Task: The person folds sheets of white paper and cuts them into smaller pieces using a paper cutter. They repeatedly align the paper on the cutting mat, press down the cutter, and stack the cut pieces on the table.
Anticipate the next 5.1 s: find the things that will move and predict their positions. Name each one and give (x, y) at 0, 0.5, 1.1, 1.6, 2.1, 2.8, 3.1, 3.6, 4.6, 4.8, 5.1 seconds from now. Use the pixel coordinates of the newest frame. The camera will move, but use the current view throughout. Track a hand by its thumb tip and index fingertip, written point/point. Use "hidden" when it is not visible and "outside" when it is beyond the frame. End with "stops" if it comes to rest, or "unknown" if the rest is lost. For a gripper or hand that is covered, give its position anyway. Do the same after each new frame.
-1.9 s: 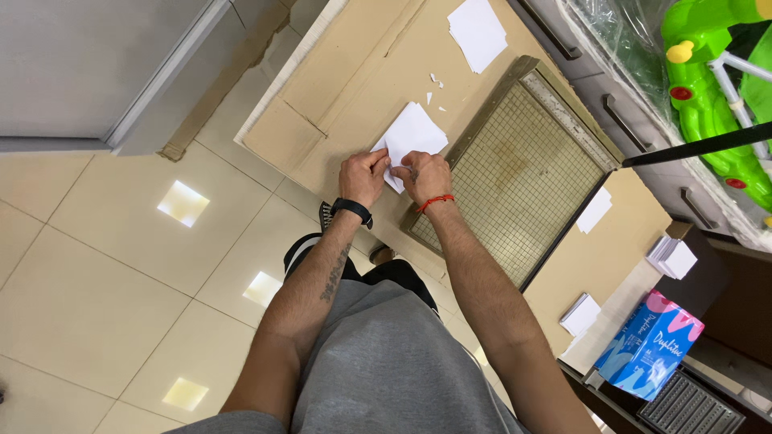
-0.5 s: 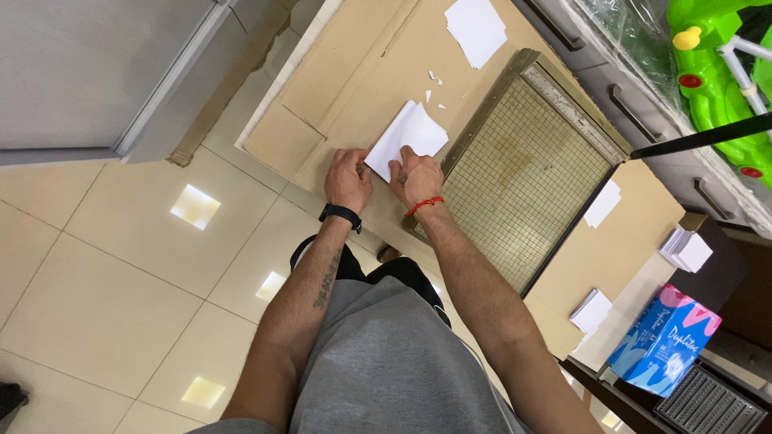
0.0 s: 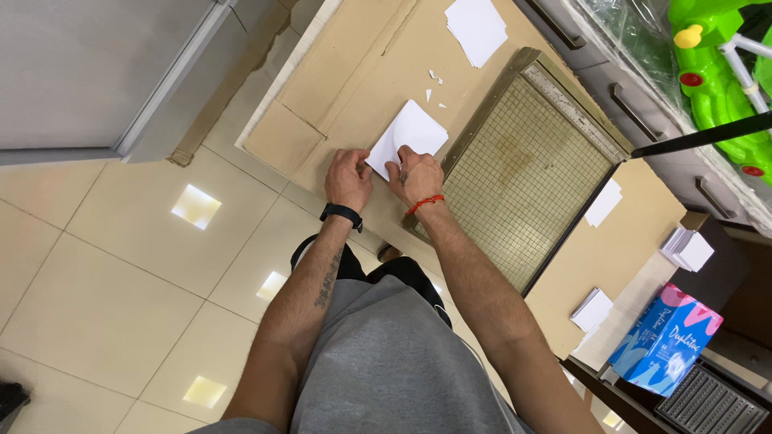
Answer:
white paper sheets: (410, 139) (413, 137) (411, 138) (419, 139) (481, 215) (486, 225) (482, 223) (488, 224) (511, 224) (508, 221) (496, 220)
left hand: (368, 169)/(367, 155) (381, 165)/(379, 153) (373, 164)/(380, 155) (389, 168)/(391, 164) (451, 204)/(463, 202) (467, 218)/(476, 212) (467, 222)/(475, 213) (473, 224)/(480, 217) (473, 216)/(467, 196) (482, 211)/(482, 211) (471, 205)/(479, 203)
right hand: (391, 165)/(401, 165) (384, 173)/(398, 163) (392, 168)/(402, 164) (405, 154)/(403, 156) (501, 222)/(503, 214) (499, 237)/(503, 230) (495, 236)/(498, 229) (504, 240)/(506, 235) (526, 231)/(528, 236) (526, 234)/(527, 235) (505, 235)/(512, 229)

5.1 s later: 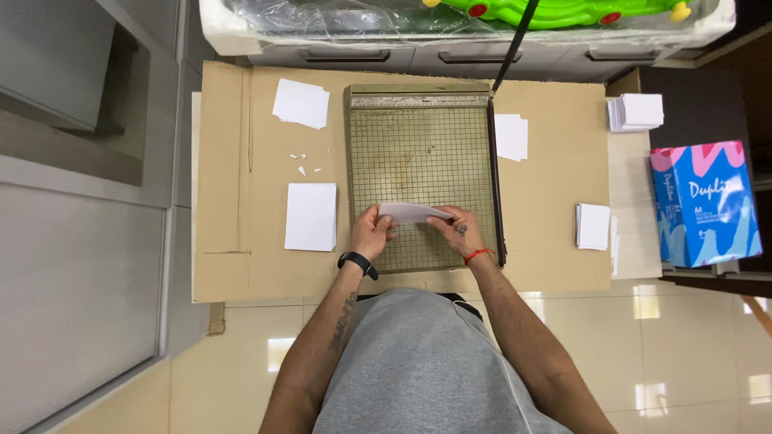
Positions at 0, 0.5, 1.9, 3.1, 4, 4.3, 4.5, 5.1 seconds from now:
white paper sheets: (413, 212) (421, 195) (487, 215) (497, 131) stops
left hand: (387, 216)/(393, 209) (415, 223)/(411, 225) (457, 210)/(457, 216) (481, 142)/(468, 125) (487, 140)/(472, 117) stops
right hand: (426, 219)/(428, 211) (427, 209)/(432, 216) (505, 219)/(495, 212) (504, 138)/(505, 142) (505, 131)/(507, 132) (506, 130)/(507, 133) (507, 130)/(507, 134) (512, 144)/(512, 149)

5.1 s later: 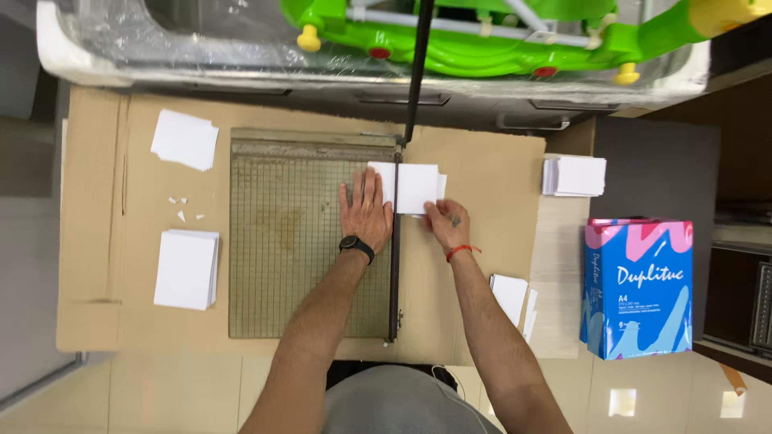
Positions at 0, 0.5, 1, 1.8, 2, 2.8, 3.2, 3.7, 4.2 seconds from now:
black paper cutter blade arm: (422, 42) (422, 42) outside (384, 288) (403, 266) (411, 251) (413, 289) (434, 91) (442, 8)
left hand: (389, 200)/(381, 174) (390, 198)/(392, 172) (392, 206)/(390, 172) (394, 207)/(394, 173) (396, 206)/(394, 173) (393, 210)/(393, 177) (394, 209)/(392, 176) (388, 212)/(381, 176) (402, 215)/(391, 178)
right hand: (428, 202)/(431, 205) (472, 170)/(476, 166) outside (363, 387)/(382, 415) (391, 403)/(414, 358) (396, 360)/(410, 337) (423, 412)/(429, 389) (471, 22)/outside outside

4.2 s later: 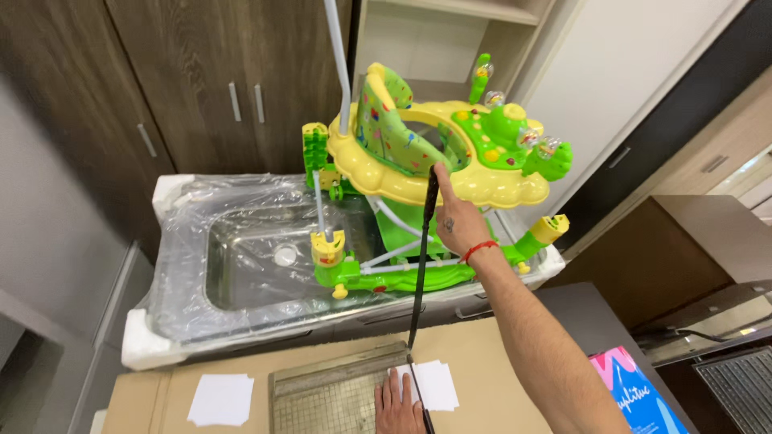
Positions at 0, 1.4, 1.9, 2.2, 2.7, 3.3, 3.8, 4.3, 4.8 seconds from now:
black paper cutter blade arm: (423, 253) (413, 278) stops
left hand: (424, 397)/(408, 366) (406, 401)/(398, 377) (407, 402)/(398, 376) outside outside outside outside outside outside
right hand: (441, 210)/(440, 163) (445, 391)/(445, 391) outside outside outside outside outside outside outside

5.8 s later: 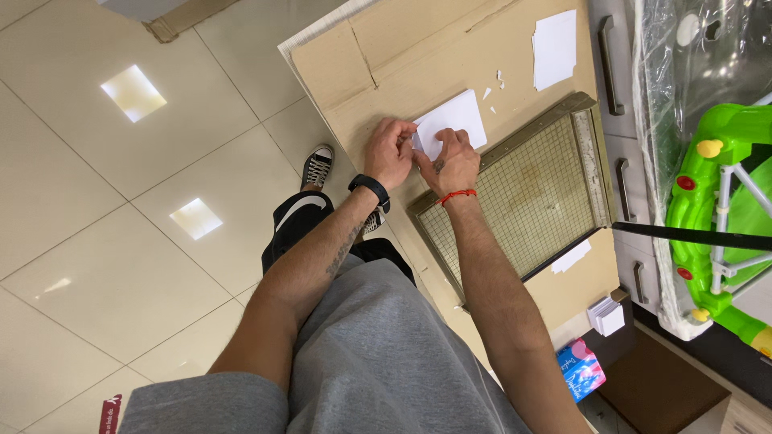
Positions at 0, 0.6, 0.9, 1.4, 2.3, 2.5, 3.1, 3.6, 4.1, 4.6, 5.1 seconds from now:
white paper sheets: (449, 125) (449, 125) (448, 125) (450, 125) (448, 125) (447, 125) (451, 127) (452, 126) (449, 127) (445, 130) (484, 209)
left hand: (408, 141)/(415, 129) (409, 136)/(409, 119) (409, 134)/(409, 118) (411, 136)/(413, 121) (416, 135)/(406, 115) (420, 138)/(417, 136) (414, 140)/(405, 123) (425, 140)/(420, 134) (419, 141)/(415, 138) (418, 143)/(416, 142) (458, 184)/(467, 183)
right hand: (415, 152)/(437, 139) (413, 155)/(438, 140) (414, 155)/(438, 140) (413, 150)/(439, 139) (421, 147)/(441, 136) (417, 148)/(442, 135) (437, 153)/(441, 153) (422, 151)/(439, 140) (434, 138)/(437, 144) (452, 136)/(444, 136) (495, 222)/(500, 215)

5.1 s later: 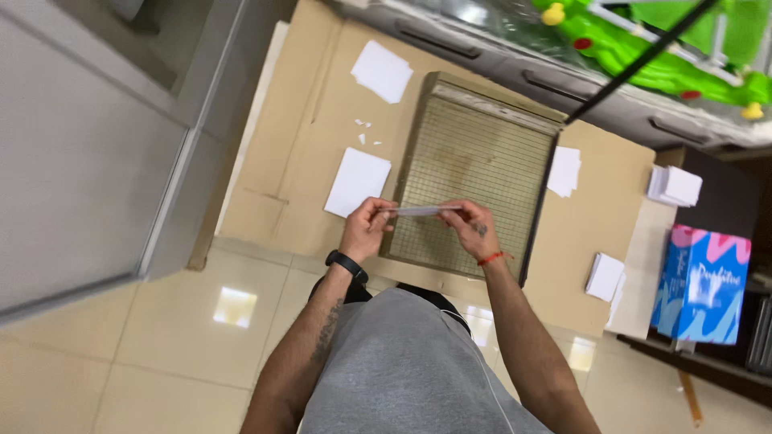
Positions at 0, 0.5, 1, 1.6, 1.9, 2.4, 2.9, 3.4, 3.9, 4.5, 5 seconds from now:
white paper sheets: (422, 210) (471, 220) (481, 233) (506, 234) (524, 196) (552, 166) (551, 166) (559, 164) (564, 163) (571, 159) (564, 161)
black paper cutter blade arm: (645, 58) (645, 58) (645, 58) (645, 58) (645, 58) (645, 58) (645, 58) (645, 58) (645, 58) (645, 58) (691, 24)
left hand: (387, 211)/(393, 205) (444, 217)/(450, 214) (454, 231)/(449, 239) (493, 236)/(482, 245) (516, 191)/(514, 180) (538, 171)/(536, 147) (540, 169)/(537, 147) (538, 172)/(541, 147) (544, 170)/(547, 146) (556, 168)/(558, 143) (550, 174)/(558, 145)
right hand: (441, 211)/(438, 203) (486, 230)/(485, 226) (503, 243)/(502, 243) (524, 248)/(520, 251) (544, 212)/(541, 216) (564, 183)/(562, 185) (563, 183)/(560, 186) (575, 196)/(568, 205) (644, 193)/(640, 195) outside outside

